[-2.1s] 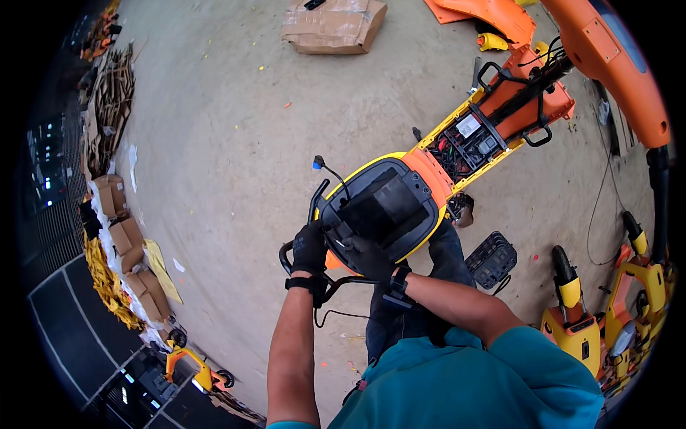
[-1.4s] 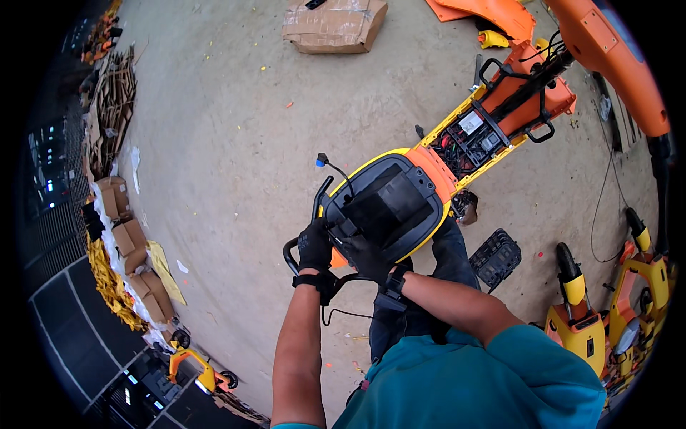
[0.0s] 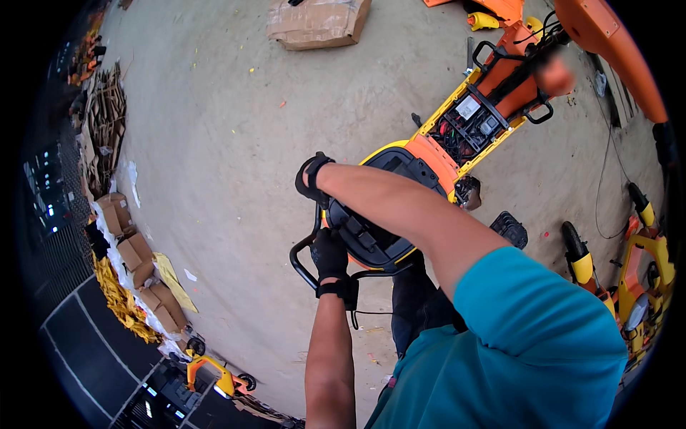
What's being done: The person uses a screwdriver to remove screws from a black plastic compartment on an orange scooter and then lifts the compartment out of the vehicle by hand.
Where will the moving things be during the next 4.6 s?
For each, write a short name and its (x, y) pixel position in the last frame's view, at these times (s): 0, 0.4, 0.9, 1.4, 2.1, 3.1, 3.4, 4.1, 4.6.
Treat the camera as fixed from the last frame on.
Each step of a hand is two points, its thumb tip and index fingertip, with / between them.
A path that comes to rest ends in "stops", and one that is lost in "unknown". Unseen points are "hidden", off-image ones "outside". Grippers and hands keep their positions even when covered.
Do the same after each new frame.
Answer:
screwdriver: hidden (363, 220) (346, 250) (342, 253) hidden (348, 214) (335, 203) (367, 178) (392, 159)
right hand: (325, 199)/(320, 191) (372, 224)/(373, 227) (355, 262)/(352, 259) (336, 265)/(335, 263) (340, 268)/(338, 266) (358, 205)/(360, 203) (331, 184)/(333, 184) (293, 225)/(298, 225) (373, 141)/(373, 140)

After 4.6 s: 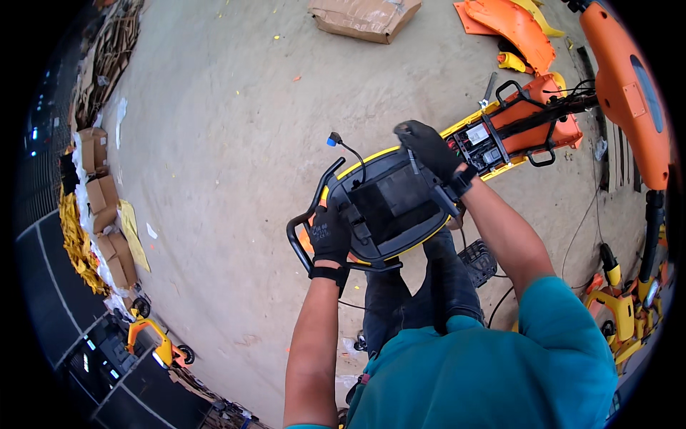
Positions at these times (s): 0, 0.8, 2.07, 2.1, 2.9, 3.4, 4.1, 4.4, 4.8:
screwdriver: (412, 159) (429, 168) (429, 169) (429, 169) (429, 170) (449, 149) (340, 185) (332, 191) (303, 189)
right hand: (399, 136)/(398, 136) (423, 172)/(436, 166) (421, 172)/(433, 168) (421, 172)/(433, 168) (421, 170)/(433, 167) (443, 153)/(446, 154) (344, 163)/(343, 167) (330, 166)/(333, 159) (299, 187)/(292, 176)

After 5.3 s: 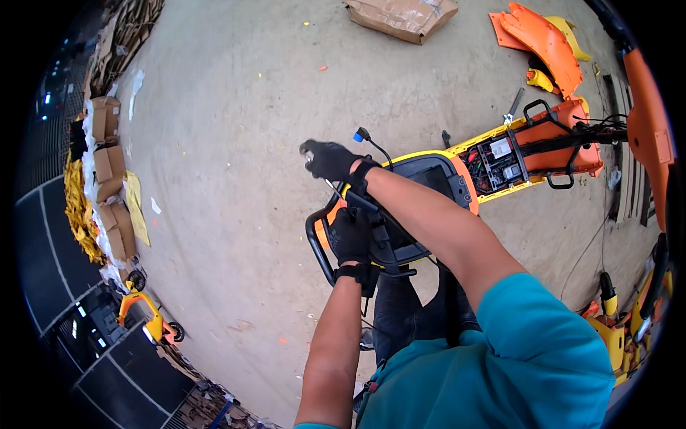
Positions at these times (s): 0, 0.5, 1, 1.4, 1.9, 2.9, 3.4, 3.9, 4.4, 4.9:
screwdriver: (327, 180) (413, 204) (388, 233) (355, 241) (360, 239) (352, 187) (348, 160) (468, 159) (456, 163) (451, 161)
left hand: (361, 213)/(354, 213) (350, 210)/(347, 204) (345, 205)/(339, 206) (347, 205)/(340, 206) (351, 204)/(341, 205) (361, 218)/(353, 215) (358, 213)/(349, 211) (358, 210)/(356, 209) (354, 211)/(349, 212) (350, 212)/(343, 210)
right hand: (309, 171)/(303, 157) (432, 186)/(424, 189) (396, 246)/(391, 244) (361, 264)/(358, 264) (366, 251)/(364, 252) (314, 176)/(312, 172) (335, 135)/(344, 138) (469, 169)/(472, 165) (453, 172)/(461, 174) (446, 174)/(454, 177)

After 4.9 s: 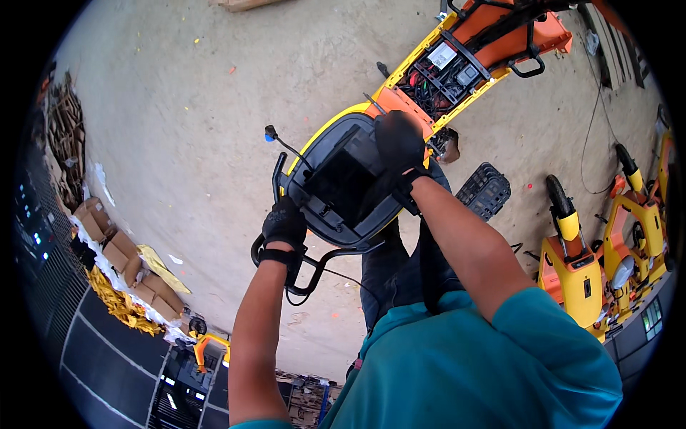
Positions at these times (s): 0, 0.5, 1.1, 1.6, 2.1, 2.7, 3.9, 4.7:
screwdriver: (377, 106) (380, 108) (379, 107) (379, 108) (379, 108) (328, 202) (304, 202) (282, 197)
left hand: (300, 209)/(294, 209) (295, 216)/(294, 216) (294, 221)/(287, 216) (299, 215)/(292, 220) (296, 217)/(285, 210) (289, 225)/(287, 206) (292, 216)/(289, 210) (302, 212)/(301, 210)
right hand: (378, 124)/(390, 121) (379, 121)/(392, 119) (378, 121)/(391, 120) (379, 120)/(391, 120) (378, 120)/(392, 118) (347, 204)/(347, 199) (313, 180)/(314, 187) (245, 195)/(261, 188)

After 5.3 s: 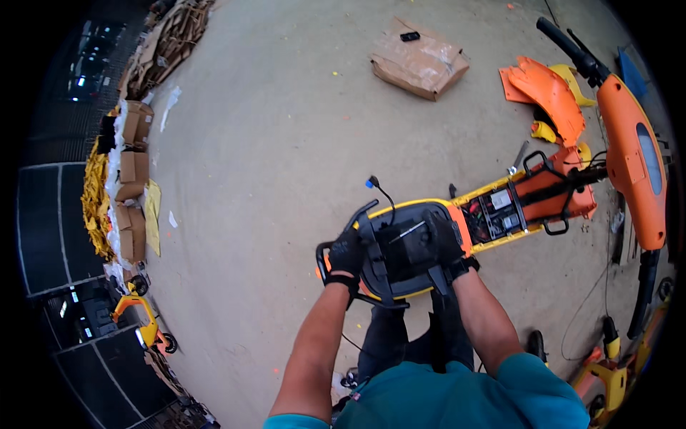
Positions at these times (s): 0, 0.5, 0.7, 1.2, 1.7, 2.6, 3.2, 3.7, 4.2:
screwdriver: (409, 231) (394, 250) (387, 266) (358, 278) (354, 276) (363, 268) (373, 260) (385, 229) (367, 224)
left hand: (362, 243)/(358, 237) (351, 250)/(351, 233) (348, 242)/(351, 234) (352, 236)/(353, 232) (360, 239)/(358, 237) (364, 239)/(363, 237) (364, 242)/(359, 238) (358, 241)/(357, 241) (360, 248)/(358, 247)
right hand: (422, 232)/(421, 217) (413, 252)/(404, 253) (392, 278)/(383, 278) (358, 291)/(354, 293) (350, 289)/(348, 290) (361, 280)/(357, 284) (384, 271)/(380, 265) (392, 215)/(393, 216) (372, 193)/(369, 192)

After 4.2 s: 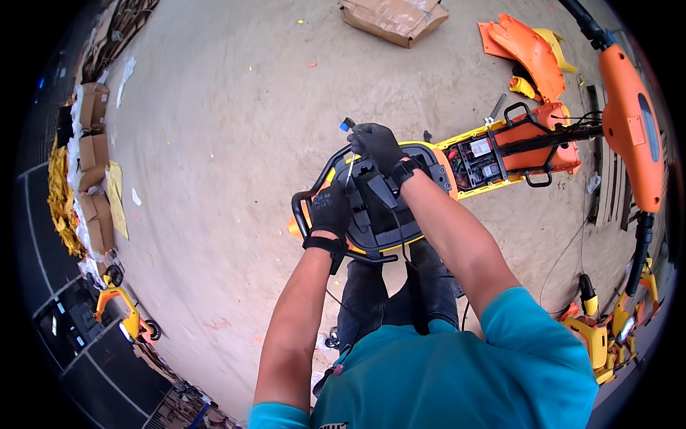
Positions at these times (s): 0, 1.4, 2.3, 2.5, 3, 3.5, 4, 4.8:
screwdriver: (350, 167) (300, 205) (308, 200) (312, 195) (313, 194) (305, 200) (305, 200) (308, 195)
left hand: (343, 195)/(341, 194) (301, 204)/(318, 188) (319, 206)/(313, 205) (323, 202)/(316, 201) (331, 202)/(317, 203) (320, 206)/(317, 215) (320, 206)/(317, 214) (323, 204)/(311, 202)
right hand: (355, 132)/(351, 132) (339, 193)/(330, 192) (360, 181)/(360, 171) (353, 193)/(355, 178) (339, 195)/(345, 184) (349, 183)/(353, 182) (349, 183)/(355, 176) (351, 181)/(355, 173)

